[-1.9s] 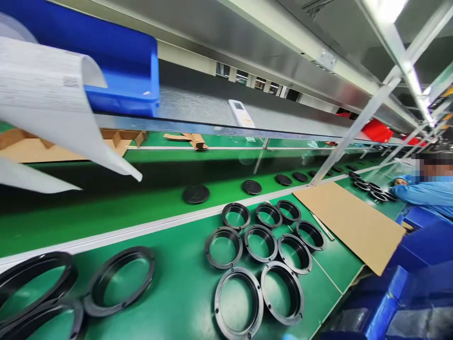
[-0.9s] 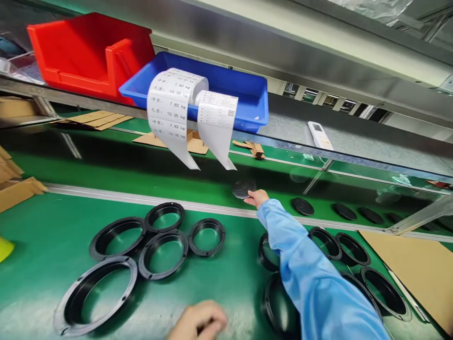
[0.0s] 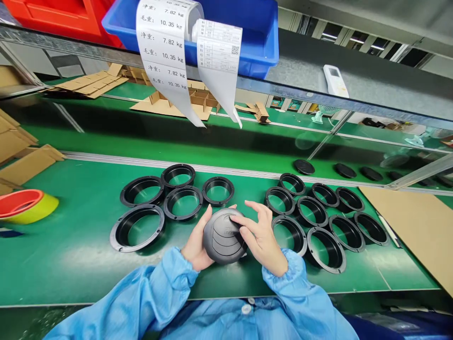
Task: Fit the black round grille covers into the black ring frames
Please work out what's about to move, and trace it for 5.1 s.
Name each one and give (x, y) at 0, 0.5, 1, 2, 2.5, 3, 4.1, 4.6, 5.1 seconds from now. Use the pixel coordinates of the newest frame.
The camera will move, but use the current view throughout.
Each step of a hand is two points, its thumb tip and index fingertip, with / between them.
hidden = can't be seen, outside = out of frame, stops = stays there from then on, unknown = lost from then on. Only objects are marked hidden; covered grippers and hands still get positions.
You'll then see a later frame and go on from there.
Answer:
black round grille cover: (225, 236) (224, 241) (226, 239) (228, 240) (246, 233) (231, 221) stops
black round grille cover: (304, 167) (304, 167) (304, 167) (304, 167) (304, 167) (304, 167) (304, 167) (287, 160) (278, 173)
black ring frame: (218, 191) (218, 191) (218, 191) (218, 191) (218, 191) (226, 226) hidden hidden hidden
left hand: (213, 207)/(233, 207) (214, 213)/(234, 216) (215, 212)/(236, 216) (222, 214)/(233, 223) (222, 197)/(227, 205) (238, 256)/(240, 253) (247, 273)/(251, 282) unknown
right hand: (246, 228)/(234, 220) (242, 228)/(228, 232) (252, 223)/(234, 224) (217, 274)/(227, 226) (241, 247)/(248, 212) (220, 241)/(232, 203) (228, 206)/(233, 186) (288, 155)/(292, 154) (292, 174)/(298, 187)

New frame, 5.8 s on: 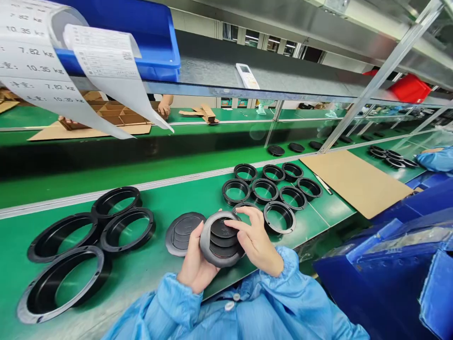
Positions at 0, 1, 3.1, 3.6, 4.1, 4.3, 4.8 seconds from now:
black round grille cover: (223, 239) (238, 239) hidden hidden (213, 223) stops
black round grille cover: (275, 150) (275, 150) (275, 150) (259, 153) (238, 157) (221, 198) (224, 220)
left hand: (208, 224)/(222, 217) (220, 226)/(235, 226) unknown
right hand: (239, 232)/(227, 224) (228, 287)/(236, 228) (261, 186)/(257, 184) unknown

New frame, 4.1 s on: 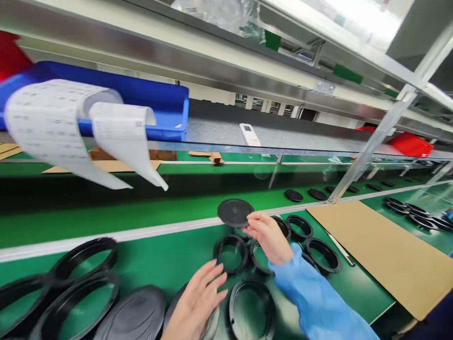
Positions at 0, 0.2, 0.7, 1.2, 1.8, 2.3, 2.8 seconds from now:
black round grille cover: (236, 212) (198, 287) (198, 335) outside outside outside (250, 311)
left hand: (200, 287)/(211, 260) (171, 289)/(213, 262) (179, 289)/(213, 281) (206, 299)/(234, 316) (212, 294)/(238, 313) (232, 323)/outside outside
right hand: (246, 217)/(248, 219) (226, 306)/(226, 299) outside outside outside/(245, 317) outside outside/(248, 277)

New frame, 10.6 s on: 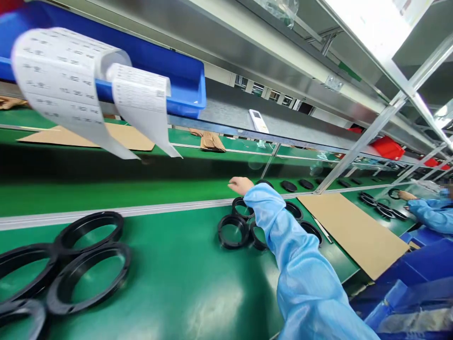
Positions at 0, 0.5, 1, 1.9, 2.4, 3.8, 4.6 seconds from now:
black round grille cover: (265, 184) (263, 181) (226, 181) (170, 339) (192, 316) (212, 298) (207, 273)
right hand: (229, 188)/(229, 186) (263, 172)/(265, 173) (232, 186)/(238, 193) (186, 306)/(169, 310) (222, 275)/(198, 286) outside/(205, 279) (199, 297)/(206, 244)

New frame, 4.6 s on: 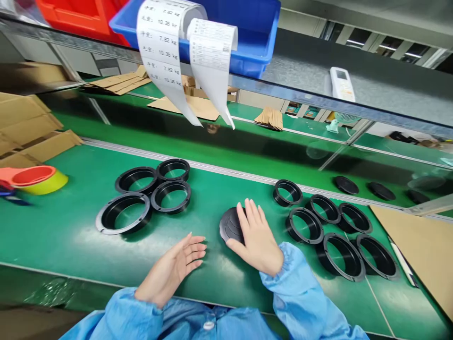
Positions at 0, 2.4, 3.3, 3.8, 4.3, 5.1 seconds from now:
black round grille cover: (346, 185) (346, 185) (283, 173) (248, 166) (130, 253) (167, 264)
right hand: (225, 241)/(239, 205) (190, 252)/(185, 236) unknown

